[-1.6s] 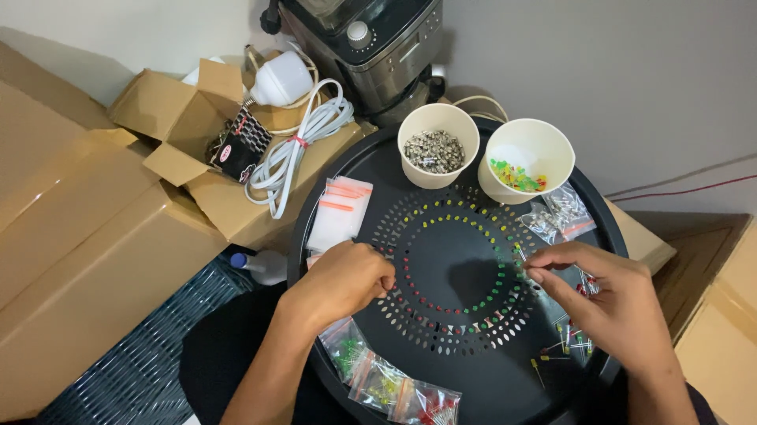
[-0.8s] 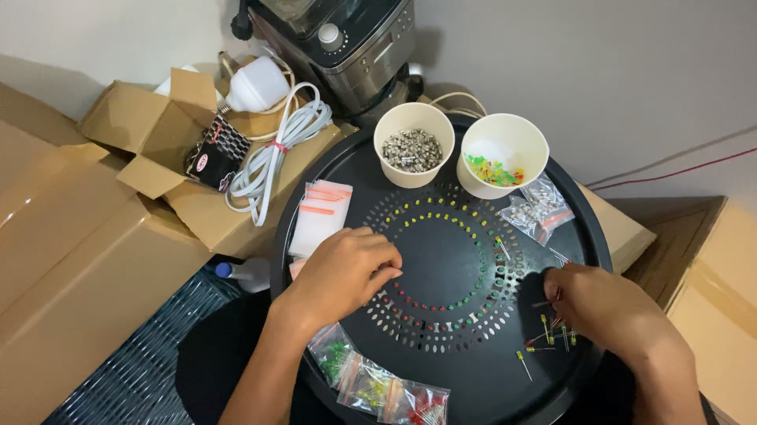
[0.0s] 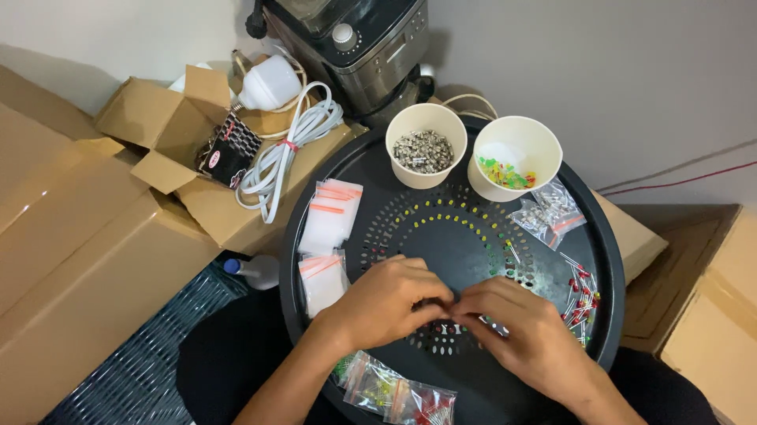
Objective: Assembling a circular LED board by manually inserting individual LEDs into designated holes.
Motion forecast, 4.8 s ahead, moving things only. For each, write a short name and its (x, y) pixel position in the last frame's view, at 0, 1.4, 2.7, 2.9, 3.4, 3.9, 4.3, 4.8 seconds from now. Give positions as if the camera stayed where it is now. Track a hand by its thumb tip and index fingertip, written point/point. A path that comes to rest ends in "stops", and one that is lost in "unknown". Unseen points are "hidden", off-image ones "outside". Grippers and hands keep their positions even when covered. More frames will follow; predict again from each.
red LED: hidden hidden (552, 291) (503, 299) (424, 313) hidden hidden hidden
left hand: (445, 311)/(450, 307) (378, 312)/(388, 304) (434, 306)/(427, 290) (464, 322)/(468, 293) (419, 315)/(415, 315) (367, 302)/(371, 314) (377, 311)/(384, 323) (419, 311)/(408, 306)
right hand: (458, 320)/(453, 316) (509, 289)/(507, 284) (562, 289)/(557, 294) (511, 308)/(506, 302) (481, 307)/(480, 303) (500, 298)/(500, 294) (555, 278)/(553, 266) (548, 340)/(549, 344)

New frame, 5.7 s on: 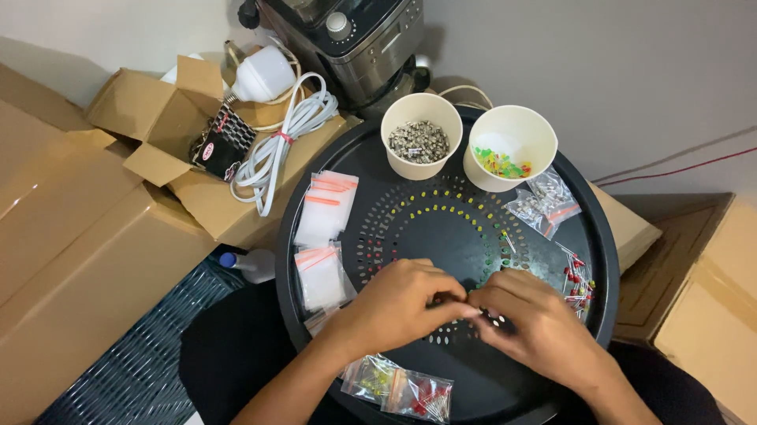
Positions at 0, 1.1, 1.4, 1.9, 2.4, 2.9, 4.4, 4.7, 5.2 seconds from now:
left hand: (476, 313)/(464, 308) (385, 305)/(371, 317) (382, 309)/(370, 314) (380, 314)/(393, 329) (409, 312)/(393, 309) (445, 302)/(446, 282) (410, 328)/(405, 338) (409, 332)/(411, 333) (437, 302)/(434, 297)
right hand: (469, 315)/(472, 309) (473, 309)/(482, 296) (488, 301)/(492, 292) (584, 265)/(586, 265) (575, 286)/(581, 293) (540, 284)/(540, 283) (590, 257)/(591, 254) (574, 276)/(579, 276) (570, 273)/(578, 273)

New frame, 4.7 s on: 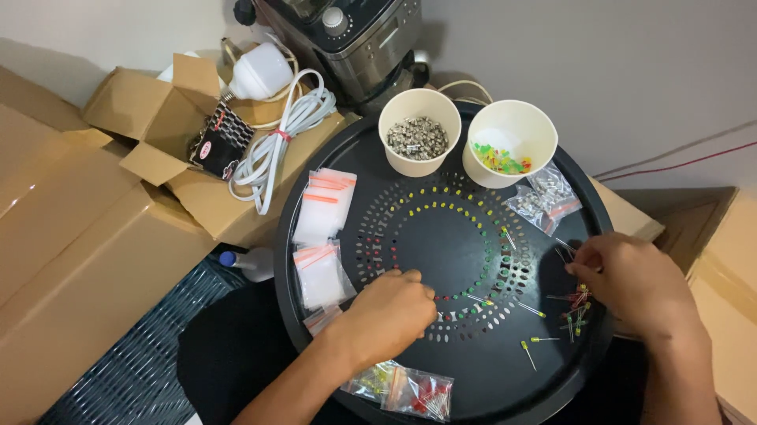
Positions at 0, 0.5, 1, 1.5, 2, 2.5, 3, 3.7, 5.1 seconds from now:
left hand: (410, 329)/(412, 330) (438, 299)/(435, 294) (460, 311)/(455, 313) (451, 316)/(449, 290) (450, 283)/(441, 278) (449, 284)/(440, 279) (449, 283)/(440, 280) (449, 282)/(438, 277) (428, 252)/(421, 252)
right hand: (576, 271)/(581, 271) (573, 268)/(580, 269) (483, 313)/(482, 311) (466, 321)/(464, 320) (453, 335)/(446, 331) (581, 253)/(584, 246) (580, 253)/(584, 261) (581, 231)/(583, 228) (470, 330)/(476, 333)

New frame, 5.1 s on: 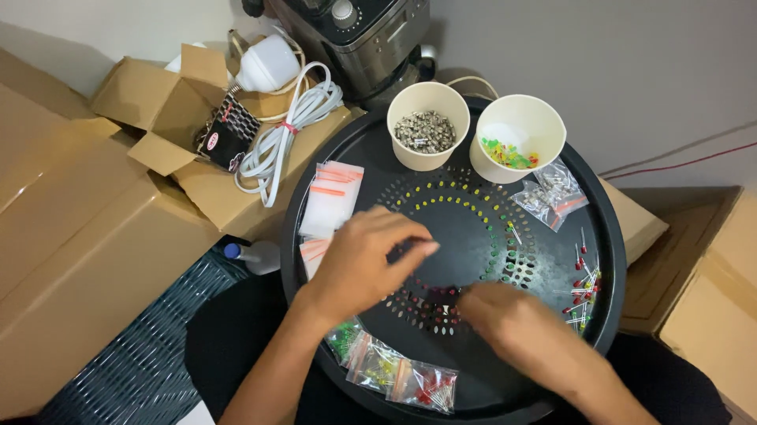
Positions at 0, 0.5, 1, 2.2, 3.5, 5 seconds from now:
left hand: (434, 246)/(427, 245) (386, 202)/(386, 187) (418, 229)/(415, 213) (421, 221)/(421, 207) (420, 223)/(419, 211) (425, 228)/(422, 214)
right hand: (473, 325)/(480, 328) (511, 240)/(510, 235) (594, 219)/(595, 211) (522, 270)/(520, 266) (516, 291)/(525, 295) (577, 241)/(586, 240)

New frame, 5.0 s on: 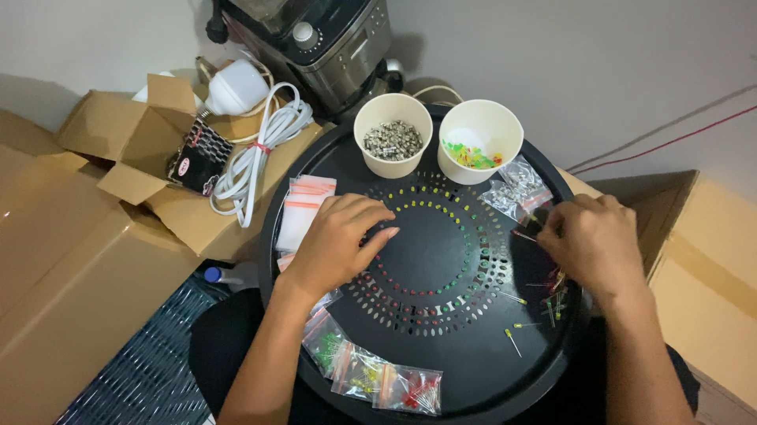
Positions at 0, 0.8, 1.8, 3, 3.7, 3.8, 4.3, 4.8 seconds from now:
white paper cup for colored LEDs: (480, 142) (480, 142) (480, 142) (478, 141) (549, 205) (558, 221) (571, 241) (575, 238)
bunch of mixed colored LEDs: (472, 157) (472, 157) (472, 157) (469, 157) (542, 210) (552, 224) (566, 260) (563, 265)
left hand: (396, 233)/(393, 220) (388, 224)/(388, 211) (373, 212)/(375, 198) (442, 193)/(442, 179) (517, 197)/(529, 153) (524, 222)/(540, 175) (513, 257)/(548, 201) (509, 253)/(546, 201)
right hand: (546, 233)/(554, 231) (538, 228)/(544, 222) (534, 229)/(525, 221) (510, 148)/(522, 138) (579, 208)/(585, 181) (596, 229)/(595, 190) (597, 274)/(592, 229) (595, 277)/(593, 230)

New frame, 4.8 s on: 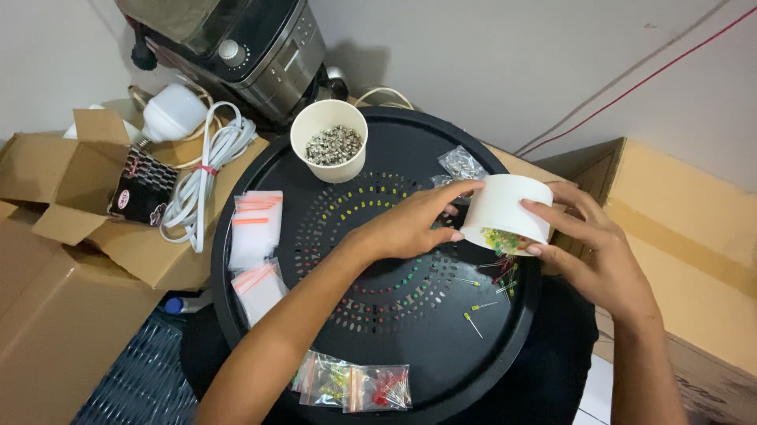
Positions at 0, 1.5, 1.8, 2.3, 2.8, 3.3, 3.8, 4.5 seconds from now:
white paper cup for colored LEDs: (507, 215) (517, 211) (518, 208) (517, 208) (521, 206) (524, 205) (525, 202) (466, 150)
bunch of mixed colored LEDs: (504, 242) (498, 256) stops
left hand: (457, 238)/(482, 184) (454, 280)/(475, 252) (454, 282)/(473, 253) (454, 280)/(473, 253) (455, 276)/(473, 248) (458, 266)/(472, 230) (453, 265)/(474, 233) (432, 183)/(428, 131)
right hand: (533, 249)/(525, 205) (536, 253)/(531, 209) (534, 251)/(531, 207) (533, 250)/(529, 208) (534, 251)/(532, 207) (535, 246)/(527, 209) (534, 242)/(531, 206) (499, 151)/(506, 117)

